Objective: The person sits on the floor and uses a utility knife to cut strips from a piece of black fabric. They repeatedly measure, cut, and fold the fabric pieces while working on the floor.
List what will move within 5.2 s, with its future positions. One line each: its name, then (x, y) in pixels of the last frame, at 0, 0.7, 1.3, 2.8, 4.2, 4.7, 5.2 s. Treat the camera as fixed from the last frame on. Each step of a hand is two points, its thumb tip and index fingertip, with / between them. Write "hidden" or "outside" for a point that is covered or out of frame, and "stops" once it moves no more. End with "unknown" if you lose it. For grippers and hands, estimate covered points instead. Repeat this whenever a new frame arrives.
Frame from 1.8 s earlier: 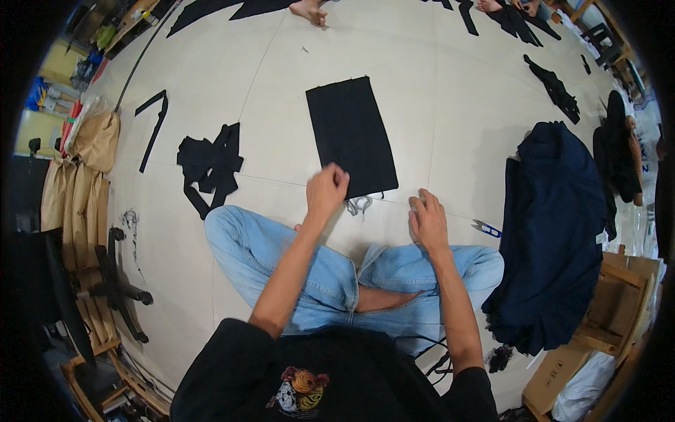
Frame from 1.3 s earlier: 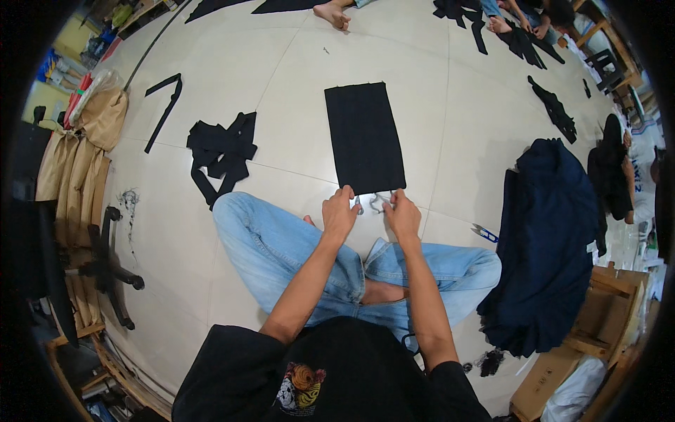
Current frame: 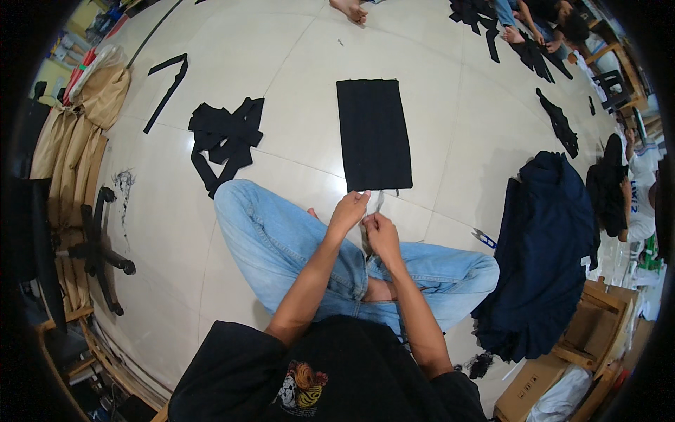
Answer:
folded black fabric panel: (374, 133) (374, 133) (374, 134) (385, 143) stops
bunch of black thread: (369, 213) (369, 212) (367, 197) (378, 225) (457, 296) (413, 273) (413, 229)
left hand: (366, 194)/(363, 204) (367, 228)/(363, 231) (378, 154)/(377, 133) (386, 220)/(390, 213) (430, 303)/(439, 290) (410, 241)/(412, 234) (385, 164)/(388, 152)
right hand: (368, 218)/(367, 222) (378, 191)/(378, 192) (367, 198)/(364, 196) (379, 228)/(369, 243) (479, 292)/(453, 297) (395, 276)/(389, 276) (402, 232)/(408, 218)

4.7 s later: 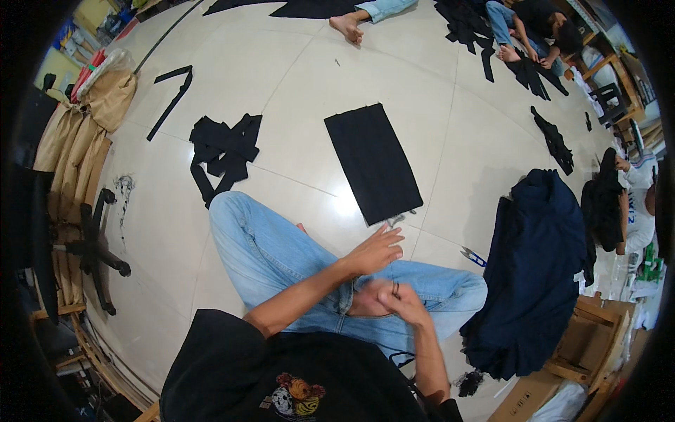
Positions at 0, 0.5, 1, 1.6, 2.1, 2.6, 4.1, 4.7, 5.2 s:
bunch of black thread: (395, 288) (397, 247) (405, 301) (444, 338) (422, 319) (412, 281) (452, 298) (390, 242) (389, 258)
left hand: (397, 258)/(399, 251) (374, 183)/(377, 171) (374, 154)/(366, 134) (400, 190)/(395, 171) (410, 267)/(403, 265) (383, 205)/(386, 193) (417, 295)/(423, 290) (392, 271)/(396, 257) (375, 154)/(366, 135)
right hand: (380, 292)/(374, 292) (389, 249)/(395, 236) (403, 306)/(401, 282) (433, 341)/(438, 318) (441, 310)/(401, 319) (401, 280)/(402, 267) (481, 303)/(456, 289) (379, 243)/(383, 229) (386, 259)/(387, 249)

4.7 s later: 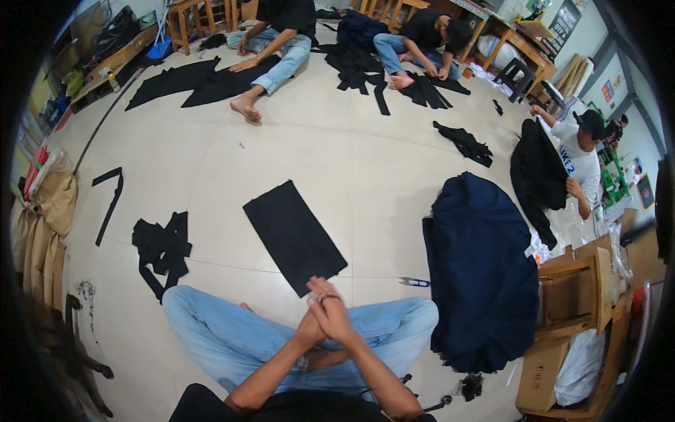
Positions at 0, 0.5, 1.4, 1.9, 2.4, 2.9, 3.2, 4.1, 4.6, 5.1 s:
folded black fabric panel: (294, 237) (293, 240) (296, 243) (297, 244) (297, 244) (297, 244) (302, 251) (300, 249) (299, 249) (297, 236)
bunch of black thread: (326, 298) (334, 311) (409, 396) (387, 363) (342, 338) (322, 302) (326, 302) (358, 347) (393, 383) (371, 358)
left hand: (339, 322)/(338, 308) (293, 224)/(281, 209) unknown
right hand: (313, 301)/(314, 288) (330, 313)/(329, 303) (404, 400)/(400, 389) (391, 361)/(375, 373) (335, 335)/(343, 346) (318, 302)/(322, 302) (323, 306)/(324, 307) (354, 350)/(346, 335) (387, 384)/(379, 371) (500, 387)/(505, 384)

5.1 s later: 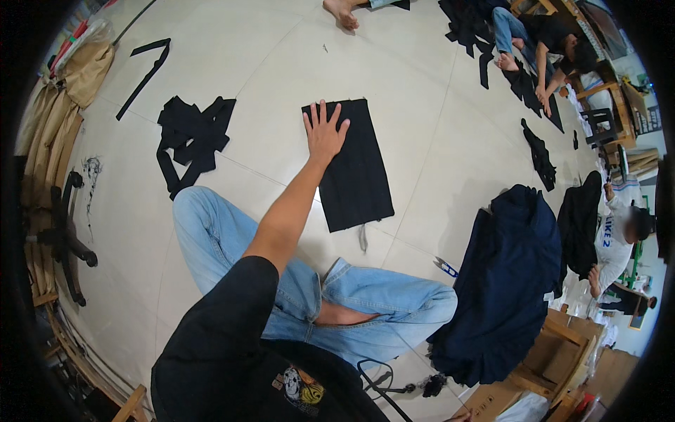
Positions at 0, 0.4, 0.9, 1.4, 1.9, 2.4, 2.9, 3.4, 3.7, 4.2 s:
bunch of black thread: (381, 331) (375, 303) (371, 236) (332, 239) (347, 236) (313, 220) (330, 227) (323, 237) (278, 188) (316, 239)
left hand: (348, 122)/(336, 105) (383, 259)/(389, 248) (341, 249)/(336, 243) (331, 244)/(336, 240) (333, 244)/(331, 239) (309, 222)/(305, 216) (320, 222)/(321, 220) (316, 236)/(312, 238) (270, 192)/(279, 194) (303, 218)/(309, 224)
right hand: (462, 401)/(466, 400) (374, 307)/(365, 304) (360, 233)/(353, 224) (326, 246)/(332, 222) (345, 239)/(337, 232) (384, 229)/(374, 218) (347, 242)/(339, 245) (355, 238)/(349, 242) (334, 247)/(330, 253) (342, 238)/(335, 244)

